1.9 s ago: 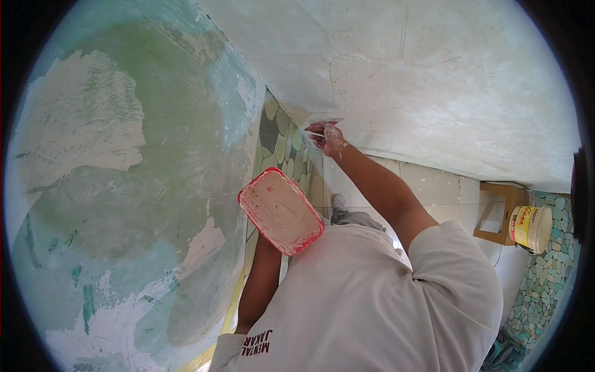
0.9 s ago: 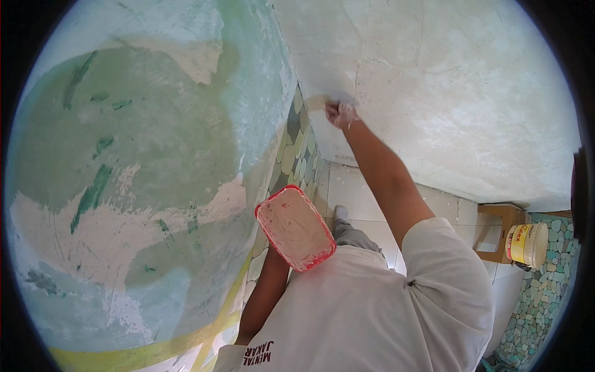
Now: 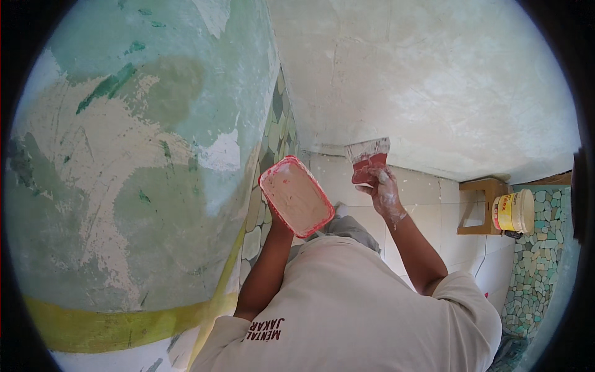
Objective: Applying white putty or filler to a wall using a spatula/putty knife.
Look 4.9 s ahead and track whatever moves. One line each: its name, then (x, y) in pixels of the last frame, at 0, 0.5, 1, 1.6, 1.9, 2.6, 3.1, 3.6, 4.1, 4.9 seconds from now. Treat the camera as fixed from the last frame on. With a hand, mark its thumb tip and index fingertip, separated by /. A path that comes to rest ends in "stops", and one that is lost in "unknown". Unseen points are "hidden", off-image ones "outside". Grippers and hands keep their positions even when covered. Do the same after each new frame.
red plastic putty tub: (323, 186) (333, 200) (336, 193) (339, 182) (341, 177) (296, 199) (295, 174) (305, 148) (310, 139) (317, 141)
red-handled putty knife: (368, 160) (395, 184) (434, 213) (419, 202) (380, 188) (351, 159) (332, 116) (312, 87) (316, 86) (313, 67)
right hand: (373, 168)/(368, 163) (415, 196)/(411, 190) (444, 225)/(442, 220) (432, 218)/(424, 212) (400, 204)/(390, 203) (357, 169)/(351, 167) (331, 120)/(327, 118) (311, 86)/(309, 85) (317, 85)/(312, 83) (314, 69)/(311, 67)

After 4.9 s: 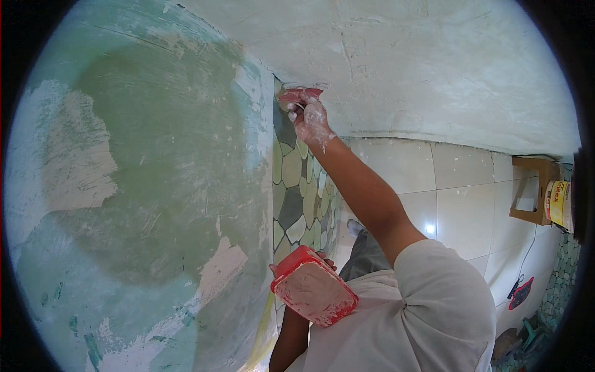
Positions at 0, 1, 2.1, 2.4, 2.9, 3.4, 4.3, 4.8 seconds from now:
red plastic putty tub: (313, 286) (311, 291) (305, 324) (297, 328) (293, 343) (284, 351) (283, 346) (289, 336)
red-handled putty knife: (302, 93) (302, 95) (286, 83) (286, 102) (271, 88) (291, 117) (274, 371) outside
left hand: (270, 267)/(311, 250) (266, 269)/(308, 255) (259, 305)/(300, 291) (256, 310)/(289, 295) (255, 325)/(287, 314) (254, 333)/(275, 325) (254, 337)/(268, 327) (235, 331)/(263, 311)
right hand: (305, 96)/(298, 93) (304, 97)/(297, 92) (286, 81)/(268, 80) (294, 101)/(276, 103) (274, 80)/(250, 87) (291, 111)/(272, 113) outside outside

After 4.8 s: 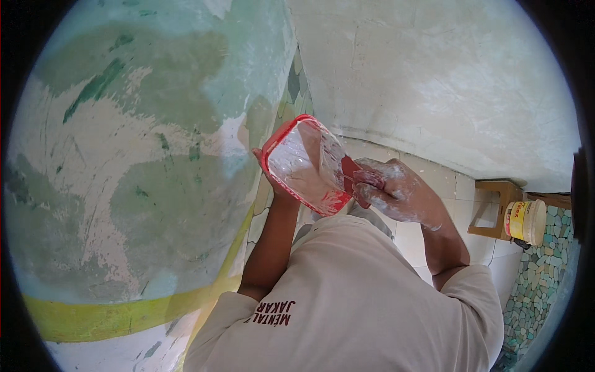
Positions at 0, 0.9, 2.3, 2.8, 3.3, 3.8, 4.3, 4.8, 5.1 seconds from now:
red plastic putty tub: (305, 165) (389, 136) (408, 114) (412, 135) (433, 130) (412, 124) (411, 119) (400, 130) (373, 120)
red-handled putty knife: (337, 167) (438, 141) (469, 125) (480, 110) (480, 102) (478, 103) (479, 102) (448, 113) (415, 99)
left hand: (254, 151)/(290, 129) (321, 122)/(364, 95) (376, 106)/(392, 90) (403, 122)/(417, 116) (424, 117)/(439, 115) (403, 105)/(414, 101) (400, 102)/(411, 97) (389, 115)/(402, 111) (358, 103)/(373, 100)
right hand: (365, 191)/(356, 179) (456, 166)/(450, 142) (485, 133)/(476, 133) (489, 118)/(484, 119) (486, 108)/(484, 112) (485, 110)/(481, 113) (490, 112)/(484, 108) (461, 123)/(454, 118) (428, 110)/(421, 106)

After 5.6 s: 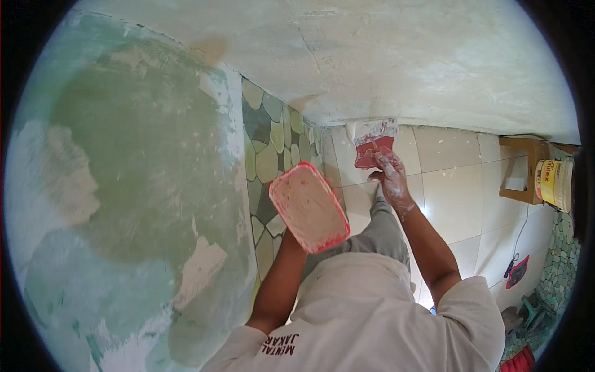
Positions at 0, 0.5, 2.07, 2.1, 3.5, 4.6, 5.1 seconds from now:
red plastic putty tub: (309, 207) (297, 199) (305, 192) (306, 193) (315, 197) (310, 194) (317, 201)
red-handled putty knife: (373, 142) (309, 107) (302, 92) (305, 92) (319, 102) (321, 110) (341, 115)
left hand: (292, 189)/(316, 176) (275, 178)/(312, 171) (289, 176)/(320, 171) (289, 176)/(320, 171) (301, 180)/(331, 177) (296, 179)/(325, 176) (303, 180)/(333, 177)
right hand: (379, 156)/(373, 151) (308, 110)/(304, 109) (307, 92)/(301, 91) (310, 93)/(304, 92) (325, 104)/(320, 104) (324, 113)/(318, 111) (346, 118)/(340, 120)

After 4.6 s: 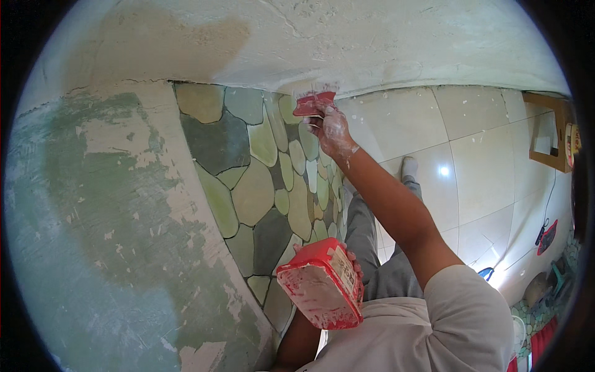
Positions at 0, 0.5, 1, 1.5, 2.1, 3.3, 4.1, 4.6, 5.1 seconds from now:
red plastic putty tub: (320, 285) (329, 336) hidden hidden hidden hidden hidden hidden hidden
red-handled putty knife: (314, 100) (362, 123) hidden hidden hidden hidden hidden hidden hidden
left hand: (293, 251)/(343, 246) (298, 297)/(359, 294) unknown
right hand: (321, 105)/(310, 103) (375, 129)/(361, 133) unknown

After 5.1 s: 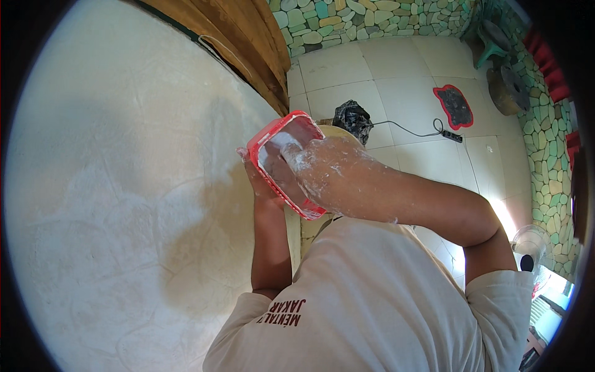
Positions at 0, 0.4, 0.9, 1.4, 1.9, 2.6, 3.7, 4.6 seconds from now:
red plastic putty tub: (284, 163) (279, 165) (272, 171) (271, 175) (270, 179) (258, 163) (257, 121) (242, 147)
red-handled putty knife: (286, 156) (266, 163) (263, 170) (264, 173) (263, 173) (263, 167) (252, 85) (250, 94)
right hand: (299, 171)/(292, 156) (280, 176)/(276, 161) (281, 179)/(277, 165) (287, 188)/(283, 175) (274, 178)/(278, 174) (276, 155)/(268, 153) (264, 70)/(261, 71) (257, 86)/(255, 86)

